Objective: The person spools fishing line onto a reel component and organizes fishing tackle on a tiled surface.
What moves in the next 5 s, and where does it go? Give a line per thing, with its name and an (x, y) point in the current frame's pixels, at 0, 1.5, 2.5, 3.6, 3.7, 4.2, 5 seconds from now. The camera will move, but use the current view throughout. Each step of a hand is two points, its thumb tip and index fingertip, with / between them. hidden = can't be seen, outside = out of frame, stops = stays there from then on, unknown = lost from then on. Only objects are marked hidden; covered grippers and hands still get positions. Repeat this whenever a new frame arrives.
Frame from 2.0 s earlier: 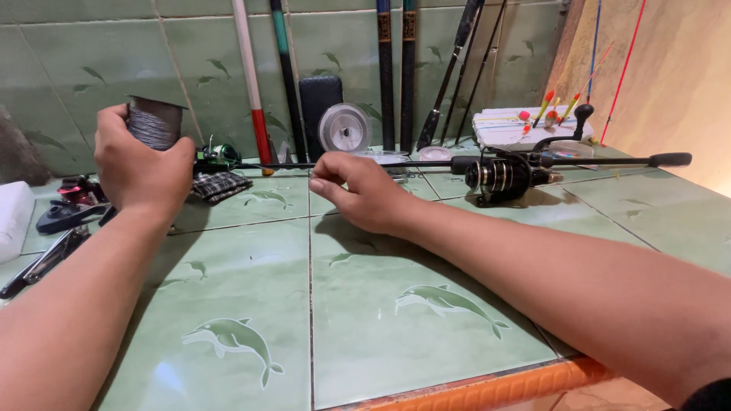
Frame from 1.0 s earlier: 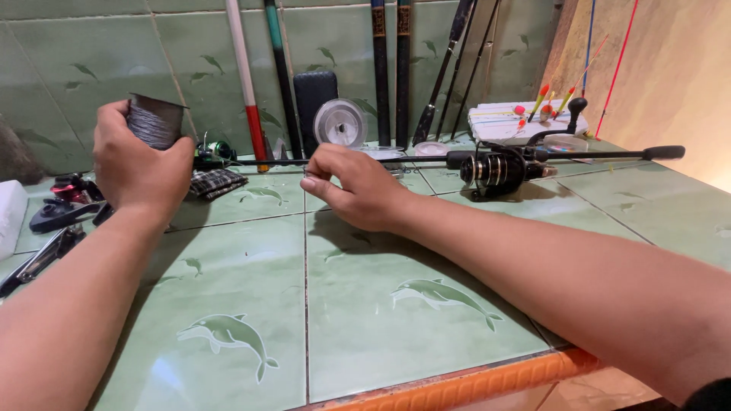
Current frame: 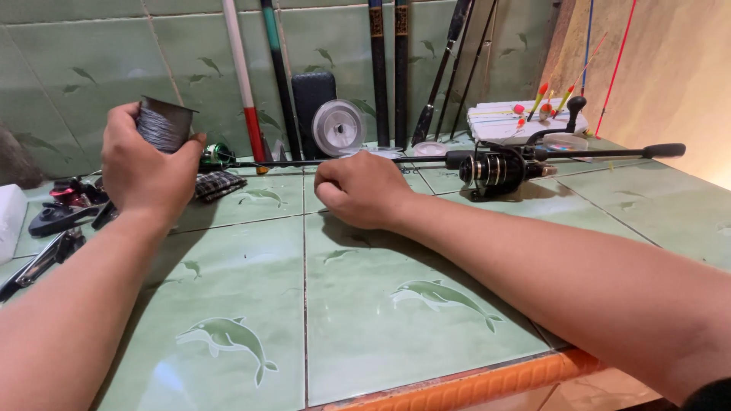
spool of grey fishing line: (163, 124) (140, 115) (180, 111) (238, 148) (236, 147) (185, 123) (160, 120)
left hand: (194, 137)/(140, 111) (174, 122)/(114, 102) (213, 122)/(162, 92) (250, 168)/(222, 143) (248, 166)/(222, 142) (207, 133)/(165, 122) (185, 113)/(157, 127)
right hand: (327, 188)/(328, 195) (329, 162)/(339, 185) (363, 166)/(353, 167) (403, 98)/(406, 121) (397, 98)/(399, 118) (346, 126)/(383, 147) (354, 138)/(377, 154)

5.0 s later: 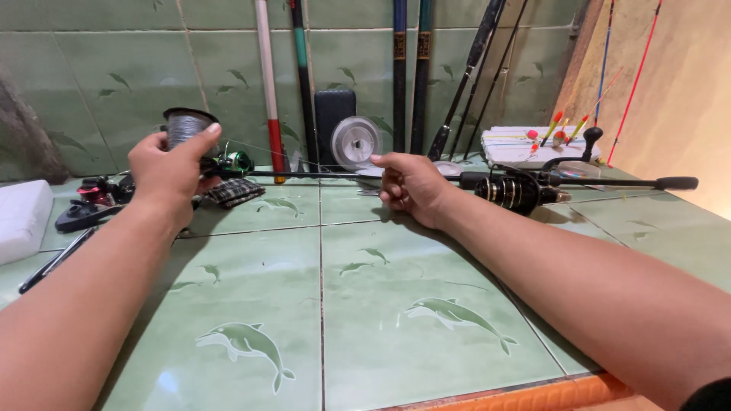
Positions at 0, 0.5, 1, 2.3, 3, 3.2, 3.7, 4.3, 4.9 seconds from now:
spool of grey fishing line: (188, 132) (203, 118) (260, 191) (250, 158) (295, 211) (293, 211) (294, 192) (299, 180) (298, 195)
left hand: (213, 127)/(184, 139) (182, 104)/(212, 117) (260, 137)/(295, 161) (226, 115)/(260, 158) (305, 186)/(328, 181) (316, 198)/(312, 195) (302, 171)/(262, 174) (308, 168)/(281, 174) (312, 194)/(293, 183)
right hand: (373, 157)/(395, 174) (387, 154)/(396, 169) (403, 137)/(413, 156) (328, 187)/(324, 189) (365, 151)/(363, 158) (364, 150)/(361, 157) (330, 181)/(332, 187) (327, 184)/(337, 195) (331, 177)/(340, 186)

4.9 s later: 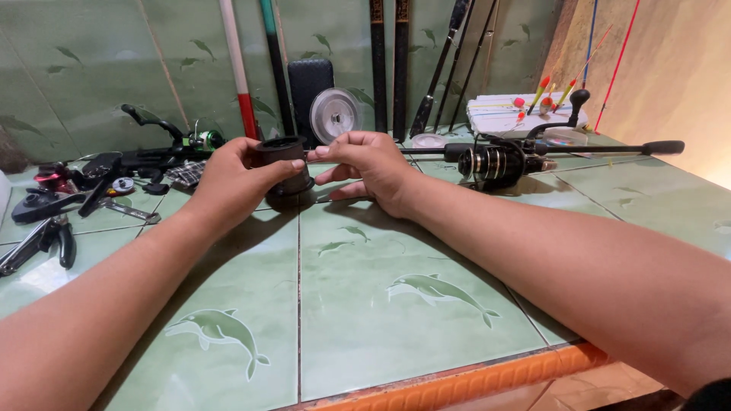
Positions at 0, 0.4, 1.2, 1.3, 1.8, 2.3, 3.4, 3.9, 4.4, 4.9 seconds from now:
spool of grey fishing line: (284, 169) (281, 169) (291, 178) (291, 178) (297, 182) stops
left hand: (299, 167)/(279, 157) (295, 168)/(265, 140) (299, 182)/(292, 141) (300, 184)/(295, 144) (304, 180)/(300, 143) (304, 182)/(301, 146) (300, 178)/(313, 156) (306, 180)/(310, 153) stops
right hand: (318, 148)/(328, 158) (320, 152)/(331, 163) (321, 168)/(336, 161) (321, 167)/(336, 160) (322, 165)/(341, 155) (320, 163)/(341, 154) (325, 170)/(340, 163) (324, 165)/(341, 159) stops

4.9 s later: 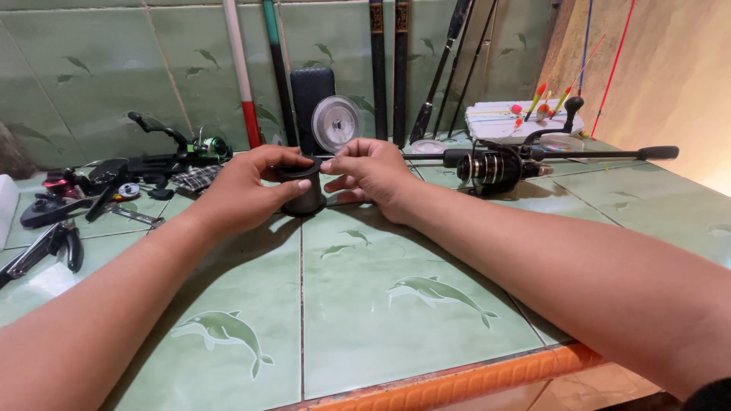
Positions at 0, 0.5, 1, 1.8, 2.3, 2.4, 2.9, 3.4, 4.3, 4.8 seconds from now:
spool of grey fishing line: (300, 188) (296, 185) (296, 179) (296, 172) (300, 176) (299, 176) (309, 176) (308, 176) (313, 193) (313, 195)
left hand: (305, 188)/(308, 160) (301, 176)/(301, 163) (296, 189)/(303, 155) (297, 200)/(295, 142) (319, 197)/(302, 151) (317, 198)/(302, 151) (332, 208)/(325, 146) (325, 190)/(311, 137) (300, 184)/(314, 165) (304, 186)/(319, 169)
right hand: (326, 168)/(339, 162) (321, 170)/(335, 170) (323, 164)/(331, 172) (329, 156)/(333, 163) (332, 136)/(342, 163) (331, 139)/(340, 163) (335, 146)/(336, 158) (332, 144)/(332, 153) (331, 150)/(331, 157) (331, 152)/(333, 157)

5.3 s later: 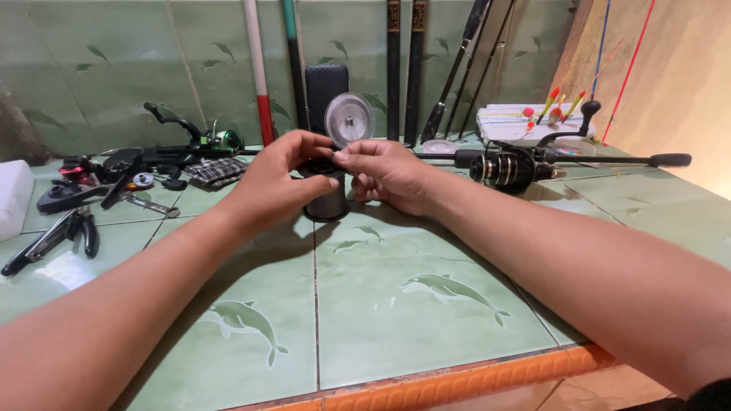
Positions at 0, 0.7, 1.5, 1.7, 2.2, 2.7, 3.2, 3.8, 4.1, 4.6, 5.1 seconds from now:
left hand: (330, 184)/(332, 142) (325, 170)/(328, 164) (321, 171)/(325, 174) (320, 169)/(324, 172) (321, 171)/(327, 168) (321, 170)/(326, 170) (322, 170)/(329, 171) (329, 171)/(333, 172) (333, 174)/(333, 180) (327, 169)/(330, 176) (332, 174)/(336, 173)
right hand: (342, 159)/(342, 159) (340, 162)/(339, 164) (337, 164)/(336, 164) (337, 163)/(336, 164) (341, 165)/(338, 164) (344, 162)/(340, 165) (347, 159)/(342, 163) (350, 163)/(345, 163) stops

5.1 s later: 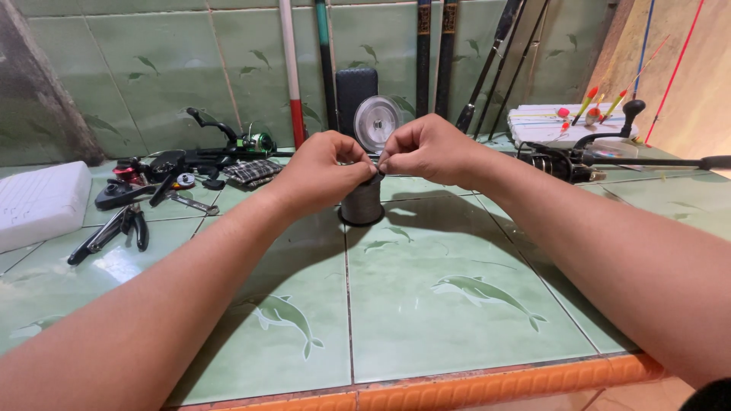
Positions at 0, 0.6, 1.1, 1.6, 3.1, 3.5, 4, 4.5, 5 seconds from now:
left hand: (368, 174)/(371, 173) (365, 170)/(360, 177) (363, 174)/(369, 174) (365, 176)/(365, 177) (364, 174)/(367, 176) (365, 175)/(368, 175) (372, 174)/(362, 179) (358, 179)/(359, 181) (361, 191)/(360, 157)
right hand: (385, 168)/(382, 169) (391, 174)/(388, 177) (388, 173)/(387, 173) (386, 171)/(384, 173) (387, 174)/(381, 170) (381, 175)/(380, 173) (384, 173)/(382, 177) (393, 175)/(384, 176) (387, 194)/(379, 190)

